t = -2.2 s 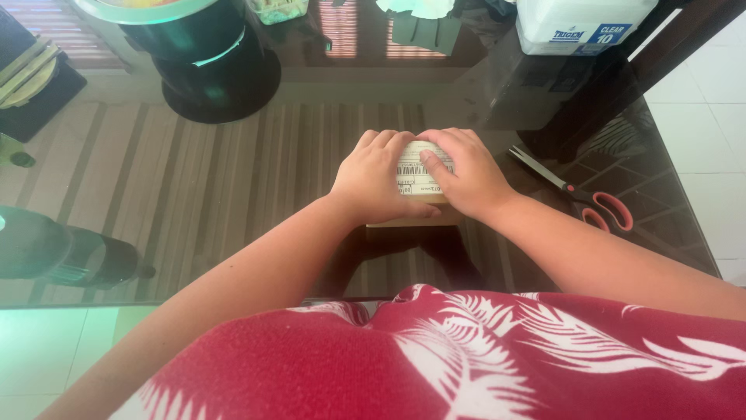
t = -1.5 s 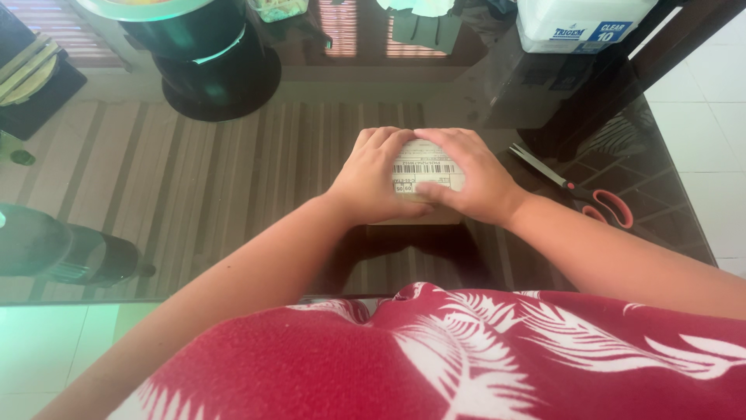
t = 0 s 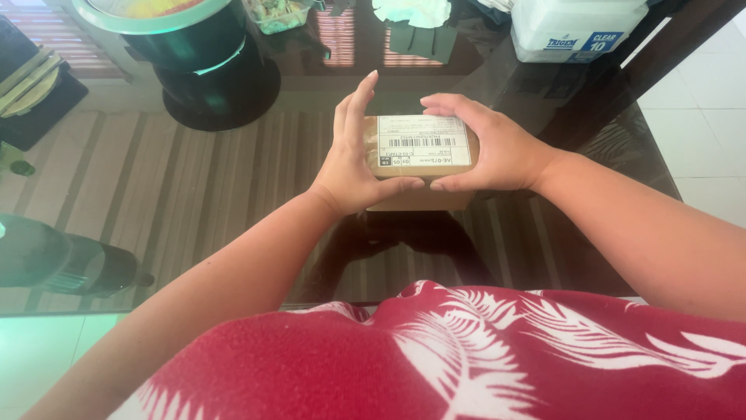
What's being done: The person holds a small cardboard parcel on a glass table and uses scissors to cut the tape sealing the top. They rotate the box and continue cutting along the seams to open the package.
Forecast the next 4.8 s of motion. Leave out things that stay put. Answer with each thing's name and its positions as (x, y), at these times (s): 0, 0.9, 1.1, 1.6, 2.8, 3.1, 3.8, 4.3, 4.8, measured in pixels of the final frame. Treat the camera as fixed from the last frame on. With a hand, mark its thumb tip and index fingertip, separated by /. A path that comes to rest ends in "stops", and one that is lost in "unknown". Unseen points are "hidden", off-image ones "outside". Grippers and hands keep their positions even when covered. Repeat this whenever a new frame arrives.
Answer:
small cardboard parcel with white label: (420, 159) (425, 163) (425, 161) (427, 142) (505, 164) (491, 124) (386, 140) (375, 149) (399, 138)
left hand: (418, 189)/(371, 76) (418, 168)/(355, 58) (410, 147)/(342, 55) (325, 98)/(368, 104) (344, 155)/(361, 152) (345, 150)/(364, 152) (389, 140)/(372, 149) (392, 136)/(397, 132) (348, 136)/(391, 139)
right hand: (441, 192)/(425, 103) (451, 179)/(426, 122) (450, 159)/(434, 110) (460, 172)/(442, 97) (498, 178)/(458, 172) (517, 140)/(458, 143) (400, 203)/(423, 123) (391, 231)/(409, 124) (478, 103)/(423, 122)

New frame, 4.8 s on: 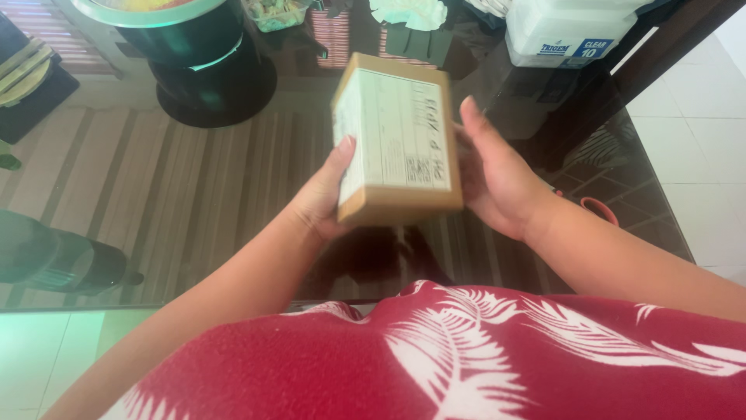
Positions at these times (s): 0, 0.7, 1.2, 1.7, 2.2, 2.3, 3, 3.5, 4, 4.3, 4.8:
small cardboard parcel with white label: (396, 140) (457, 153) (379, 168) (396, 194) (412, 193) (411, 191) (410, 194) (397, 198) (400, 194) (413, 194) (418, 194)
red and black scissors: (564, 197) (564, 197) (564, 197) (564, 197) (564, 197) (564, 197) (570, 209) (564, 211) (554, 193) (532, 174) (496, 159)
left hand: (345, 137)/(387, 142) (417, 158)/(420, 123) (339, 150)/(354, 133) (373, 204)/(387, 174) (390, 224)/(381, 135) (385, 226)/(363, 143) (427, 230)/(430, 174) (364, 222)/(388, 199) (365, 218)/(385, 196) (363, 224)/(399, 195) (390, 238)/(430, 202)
right hand: (473, 106)/(420, 125) (527, 130)/(471, 119) (435, 192)/(428, 157) (458, 162)/(429, 160) (457, 186)/(453, 169) (456, 186)/(453, 170) (586, 230)/(601, 205) (582, 241)/(588, 209) (564, 218)/(555, 214) (540, 205)/(530, 202) (515, 179)/(493, 174)

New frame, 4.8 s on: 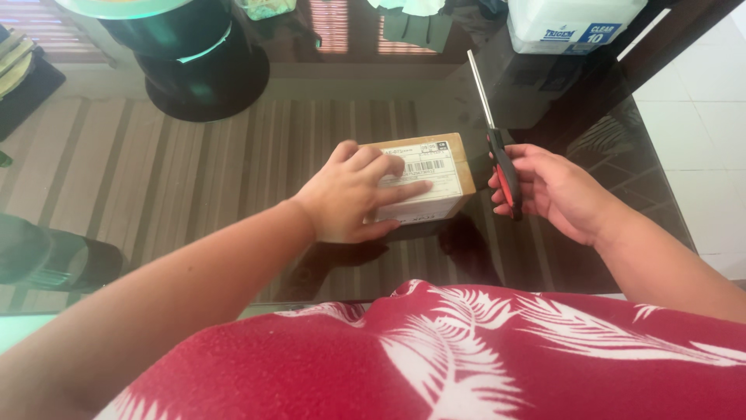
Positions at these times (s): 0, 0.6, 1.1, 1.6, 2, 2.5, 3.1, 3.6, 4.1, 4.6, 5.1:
small cardboard parcel with white label: (416, 178) (429, 176) (424, 175) (420, 175) (410, 153) (389, 139) (390, 150) (393, 146) (393, 146) (412, 155) (408, 150)
red and black scissors: (497, 140) (497, 146) (528, 135) (551, 150) (577, 115) (518, 140) (476, 157) (441, 133) (481, 138) (496, 94) (437, 106)
left hand: (389, 224)/(429, 186) (394, 223)/(441, 190) (383, 215)/(435, 184) (383, 219)/(430, 183) (380, 164)/(379, 127) (347, 147)/(369, 162) (351, 168)/(350, 165) (471, 167)/(464, 171) (480, 166)/(486, 180) (400, 127)/(361, 114) (403, 157)/(354, 117)
right hand: (517, 162)/(494, 157) (495, 176)/(492, 163) (570, 148)/(556, 145) (605, 157)/(593, 155) (624, 125)/(610, 133) (559, 150)/(547, 155) (514, 163)/(506, 169) (491, 148)/(471, 155) (540, 154)/(508, 108) (479, 116)/(491, 111) (431, 110)/(456, 123)

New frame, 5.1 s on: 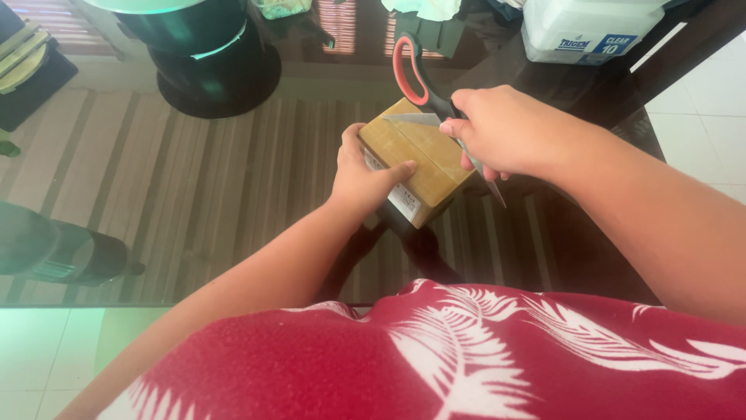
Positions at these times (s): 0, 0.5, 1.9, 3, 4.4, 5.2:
small cardboard parcel with white label: (415, 161) (411, 165) (413, 166) (391, 181) (407, 165) (407, 178)
red and black scissors: (450, 121) (449, 108) (409, 49) (494, 49) (473, 154) (503, 130)
left hand: (410, 168)/(363, 126) (406, 169)/(364, 127) (406, 170)/(362, 126) (355, 211)/(395, 140) (451, 175)/(463, 160) (401, 156)/(394, 110)
right hand: (441, 123)/(465, 137) (441, 112)/(456, 129) (398, 70)/(409, 28) (473, 56)/(473, 48) (512, 156)/(504, 164) (491, 130)/(490, 121)

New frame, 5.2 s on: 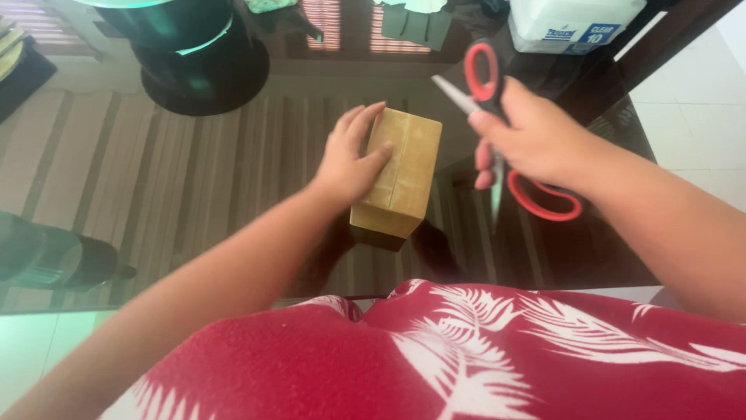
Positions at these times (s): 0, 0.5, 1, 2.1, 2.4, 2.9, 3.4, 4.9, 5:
small cardboard parcel with white label: (396, 170) (412, 158) (411, 158) (406, 154) stops
red and black scissors: (490, 120) (448, 131) (439, 129) (433, 129) (437, 128) (437, 133) (440, 141) (455, 142) (439, 135)
right hand: (478, 120)/(477, 111) (436, 128)/(446, 122) (424, 125)/(445, 132) (421, 124)/(445, 123) (423, 125)/(447, 123) (423, 131)/(452, 119) (428, 138)/(456, 126) (440, 142)/(465, 132) (424, 128)/(449, 120)

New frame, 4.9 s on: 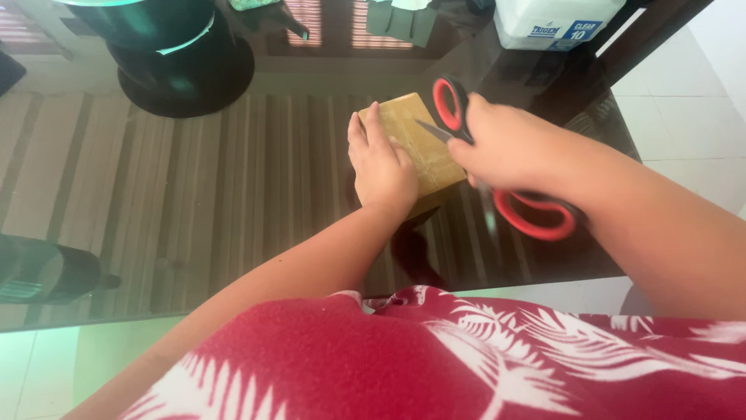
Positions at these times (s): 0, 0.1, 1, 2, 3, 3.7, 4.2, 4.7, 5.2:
small cardboard parcel with white label: (410, 153) (409, 155) (407, 153) (409, 154) (408, 150) (392, 170) stops
red and black scissors: (465, 146) (447, 138) (438, 129) (472, 187) (523, 166) (472, 197) (455, 187) (449, 181) (465, 200)
left hand: (392, 144)/(373, 105) (391, 143)/(371, 104) (389, 141)/(369, 102) (393, 143)/(380, 104) (434, 194)/(389, 122) (397, 145)/(374, 114) (377, 122)/(365, 113) (369, 121)/(361, 116) (369, 123)/(363, 116)
right hand: (451, 146)/(475, 136) (434, 132)/(457, 124) (428, 127)/(446, 114) (459, 185)/(483, 169) (495, 153)/(506, 143) (448, 191)/(458, 175) (434, 181)/(455, 172) (433, 177)/(451, 161) (444, 201)/(463, 174)

